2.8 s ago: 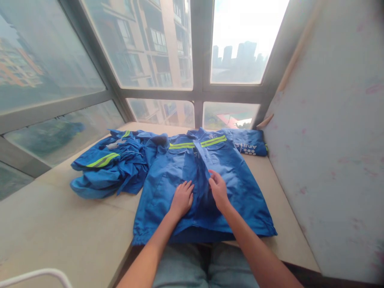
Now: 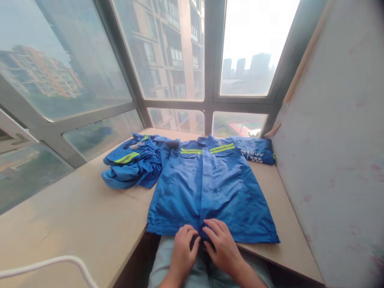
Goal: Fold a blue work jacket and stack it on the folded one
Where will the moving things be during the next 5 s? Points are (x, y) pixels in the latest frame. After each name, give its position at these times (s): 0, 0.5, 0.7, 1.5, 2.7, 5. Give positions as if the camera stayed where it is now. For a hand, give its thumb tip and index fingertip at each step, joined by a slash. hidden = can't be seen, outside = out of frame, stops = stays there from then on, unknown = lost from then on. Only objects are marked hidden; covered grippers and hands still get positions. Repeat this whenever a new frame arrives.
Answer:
left hand: (199, 238)/(200, 236) (201, 239)/(207, 244) (201, 238)/(202, 237) (201, 237)/(198, 241) (200, 235)/(198, 242) (227, 235)/(228, 236)
right hand: (210, 238)/(202, 229) (208, 228)/(204, 233) (208, 225)/(204, 229) (208, 222)/(202, 209) (199, 189)/(203, 179) (207, 182)/(207, 174)

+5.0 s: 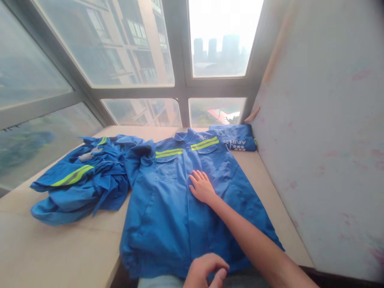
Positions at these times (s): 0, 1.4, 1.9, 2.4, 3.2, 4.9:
blue work jacket with yellow chest stripes: (192, 196) hidden (190, 193) (190, 193) (189, 195) (183, 187)

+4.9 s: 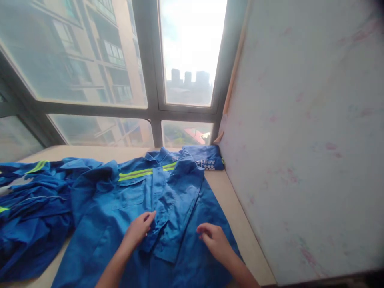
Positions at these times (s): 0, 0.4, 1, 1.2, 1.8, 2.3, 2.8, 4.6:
blue work jacket with yellow chest stripes: (150, 220) (148, 222) (151, 227) (152, 229) (157, 229) (154, 232) (158, 234) (168, 206)
left hand: (158, 215)/(154, 222) (168, 220)/(161, 221) (195, 245)/(180, 230) (197, 248)/(180, 229) (216, 257)/(214, 249) (209, 259)/(212, 257) (207, 259)/(205, 235) unknown
right hand: (202, 236)/(194, 234) (203, 237)/(199, 238) (225, 230)/(224, 221) (225, 242)/(219, 226) (238, 232)/(230, 229) (229, 231)/(220, 222) (212, 218)/(210, 216) (207, 172)/(208, 174)

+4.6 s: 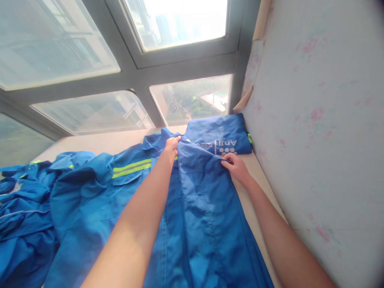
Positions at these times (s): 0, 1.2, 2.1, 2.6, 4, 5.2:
blue work jacket with yellow chest stripes: (165, 216) (162, 229) (161, 220) (164, 215) (164, 205) (174, 206)
right hand: (222, 161)/(225, 162) (200, 176)/(199, 174) (159, 152)/(161, 147) (158, 137)/(165, 137) unknown

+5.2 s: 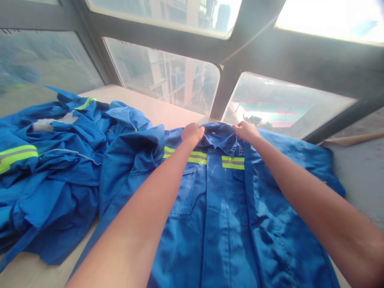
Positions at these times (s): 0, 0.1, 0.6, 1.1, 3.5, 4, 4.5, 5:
blue work jacket with yellow chest stripes: (213, 212) (213, 212) (211, 210) (211, 210) (212, 249) (228, 275) (220, 277) (229, 280)
left hand: (201, 129)/(200, 133) (200, 127)/(199, 131) (201, 128)/(201, 125) (200, 131)/(199, 128) unknown
right hand: (235, 128)/(235, 132) (236, 135)/(236, 137) (228, 129)/(227, 129) (236, 135)/(236, 135) (220, 235)/(208, 225) (220, 234)/(209, 225) (220, 236)/(209, 227) (220, 245)/(211, 232)

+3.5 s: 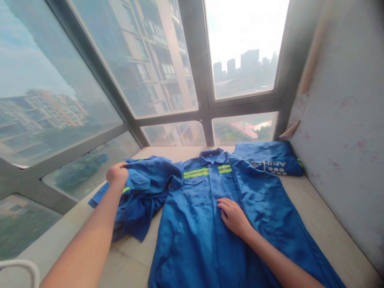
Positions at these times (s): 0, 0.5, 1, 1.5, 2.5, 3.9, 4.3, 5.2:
blue work jacket with yellow chest stripes: (221, 220) (223, 219) (222, 224) (228, 226) (224, 215) (230, 244) (229, 238) (228, 239)
crumpled blue work jacket: (131, 210) (131, 210) (131, 210) (131, 210) (124, 185) (120, 192) stops
right hand: (223, 211)/(216, 207) (224, 211)/(216, 208) (224, 211)/(217, 208) (222, 213)/(217, 209) (225, 240)/(215, 233) outside outside/(199, 286) outside

